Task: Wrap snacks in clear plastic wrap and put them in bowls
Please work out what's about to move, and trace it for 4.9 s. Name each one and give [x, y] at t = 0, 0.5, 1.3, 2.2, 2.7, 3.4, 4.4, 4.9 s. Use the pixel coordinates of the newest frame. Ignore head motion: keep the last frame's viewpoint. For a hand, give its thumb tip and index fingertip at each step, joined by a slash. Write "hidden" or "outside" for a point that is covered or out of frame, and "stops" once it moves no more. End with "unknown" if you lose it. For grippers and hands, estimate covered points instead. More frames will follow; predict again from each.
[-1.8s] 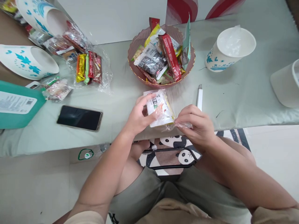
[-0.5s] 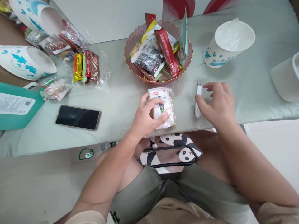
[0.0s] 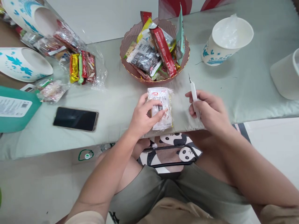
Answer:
white snack packet: [160, 108] [161, 110] [150, 98] [145, 105] [163, 113] [160, 110] [165, 109] [170, 109]
pair of yellow snack packets: hidden hidden hidden [159, 113] [165, 115] [174, 119] [152, 110] [157, 107]
sheet of clear plastic wrap: [164, 110] [162, 114] [155, 98] [150, 104] [166, 111] [169, 107] [163, 107] [149, 109]
white utility knife: [194, 96] [170, 100] [170, 121] [195, 92] [194, 96] stops
left hand: [162, 112]/[160, 106] [163, 111]/[161, 99] [153, 108]/[147, 98] [148, 111]/[143, 101] [166, 120]/[152, 90] [159, 113]/[156, 94] [151, 99]/[148, 95] [131, 90]/[129, 99]
right hand: [193, 104]/[186, 100] [164, 104]/[161, 107] [163, 121]/[164, 129] [193, 97]/[195, 102] [174, 115]/[173, 100] [206, 87]/[207, 84] [166, 117]/[168, 100] [168, 111]/[158, 107]

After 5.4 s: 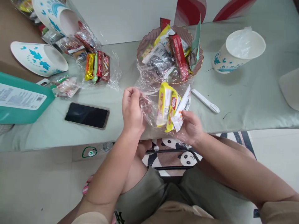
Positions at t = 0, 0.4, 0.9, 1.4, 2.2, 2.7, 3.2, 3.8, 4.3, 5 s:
white snack packet: [183, 108] [182, 107] [178, 111] [177, 114] outside [203, 14] [186, 26] [190, 47] stops
pair of yellow snack packets: [168, 107] [172, 109] [168, 109] [159, 118] [181, 19] [157, 53] stops
sheet of clear plastic wrap: [154, 103] [155, 103] [147, 102] [104, 93] [119, 109] [120, 96] [128, 98] [126, 117] [186, 113] [172, 112]
left hand: [138, 84]/[137, 95] [143, 79]/[150, 91] [134, 79]/[146, 93] [90, 68]/[102, 75] [94, 81]/[91, 89] [109, 76]/[108, 82] [115, 71]/[118, 81] [119, 97]/[125, 105] [154, 103]/[155, 96] [140, 96]/[137, 98]
right hand: [180, 111]/[168, 110] [182, 112]/[164, 108] [179, 103]/[164, 108] [177, 109]/[166, 104] [200, 12]/outside unknown

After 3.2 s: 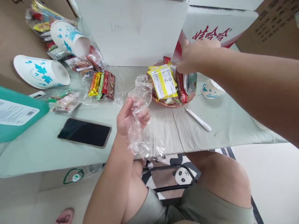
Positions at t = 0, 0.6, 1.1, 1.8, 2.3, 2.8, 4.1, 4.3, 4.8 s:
white snack packet: [185, 65] [189, 79] stops
sheet of clear plastic wrap: [141, 118] [147, 137] [189, 132] [178, 131] [170, 127] [174, 125] [183, 137] [181, 150] [182, 135]
left hand: [132, 94]/[135, 104] [146, 122]/[145, 127] [166, 124]/[162, 115] [149, 115]/[147, 117] [147, 120]/[140, 108] [141, 112]/[140, 115] [184, 138]/[180, 131] [182, 132]/[178, 130] [184, 136]/[180, 129]
right hand: [174, 64]/[188, 40] [172, 132]/[174, 103] [207, 114]/[209, 117] [213, 118]/[216, 120] [194, 126]/[198, 116] [206, 119]/[204, 122] [184, 132]/[179, 131] [188, 135]/[180, 138] [183, 133]/[184, 122]

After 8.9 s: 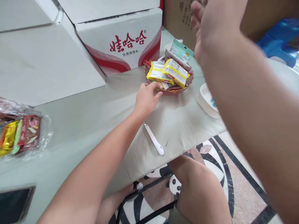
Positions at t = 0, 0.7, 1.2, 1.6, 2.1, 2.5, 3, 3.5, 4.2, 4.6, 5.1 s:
pair of yellow snack packets: [168, 72] [184, 52] [184, 50] stops
pink scalloped bowl of snacks: [170, 76] [182, 58] [178, 58] [174, 59] stops
leaf-print paper cup holding plastic scraps: [170, 50] [173, 37] hidden hidden hidden hidden hidden hidden hidden hidden hidden
empty leaf-print paper cup: outside outside outside outside outside outside outside outside [85, 123] stops
left hand: [159, 94]/[160, 88] [181, 78]/[186, 69] unknown
right hand: [222, 1]/outside [186, 112]/[188, 111] [183, 113]/[185, 110] [155, 128]/[161, 123] [36, 165]/[52, 169] outside outside outside outside outside outside

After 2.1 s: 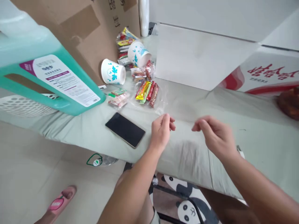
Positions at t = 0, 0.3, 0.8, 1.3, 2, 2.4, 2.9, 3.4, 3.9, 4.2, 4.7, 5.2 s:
empty leaf-print paper cup: [139, 54] [137, 55] [140, 53] [161, 54] [194, 108] [194, 108] [194, 108] [194, 108] [194, 108] [194, 108] [210, 105] [208, 108]
clear plastic bowl: hidden [155, 40] [155, 40] [155, 40] [155, 40] [151, 42] [146, 43] [139, 32] [132, 41] [267, 111] [272, 119] [255, 120]
left hand: [170, 114]/[175, 124] [159, 112]/[165, 121] [152, 110]/[153, 121] [154, 110]/[157, 122] [149, 106]/[156, 109] [148, 104]/[152, 113] [139, 110]/[139, 117] [131, 108]/[137, 115] [141, 103]/[148, 100] [180, 110]/[185, 108] [206, 118]/[199, 105] [159, 120]/[162, 106]
right hand: [198, 122]/[195, 131] [139, 72]/[135, 61] [138, 69]/[134, 43] [157, 81]/[170, 40] [178, 90]/[174, 87] [139, 46]/[138, 48] [147, 51]/[143, 49] [133, 40]/[140, 44] [148, 37]/[152, 57] [277, 138]/[260, 129] [265, 146]/[264, 133] [193, 139]/[187, 135]

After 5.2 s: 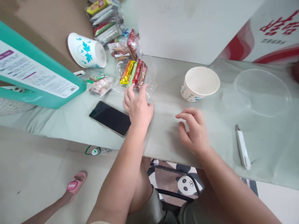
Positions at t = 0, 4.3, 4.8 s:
wrapped bundle of yellow, green and red snack bars: [134, 73] [171, 114] [175, 115]
wrapped bundle of brown and white snacks: [119, 50] [158, 84] [138, 67]
left hand: [147, 105]/[149, 88] [152, 86]/[160, 85] [144, 83]/[148, 81]
right hand: [183, 123]/[176, 119] [169, 121]/[171, 104] [179, 125]/[178, 105]

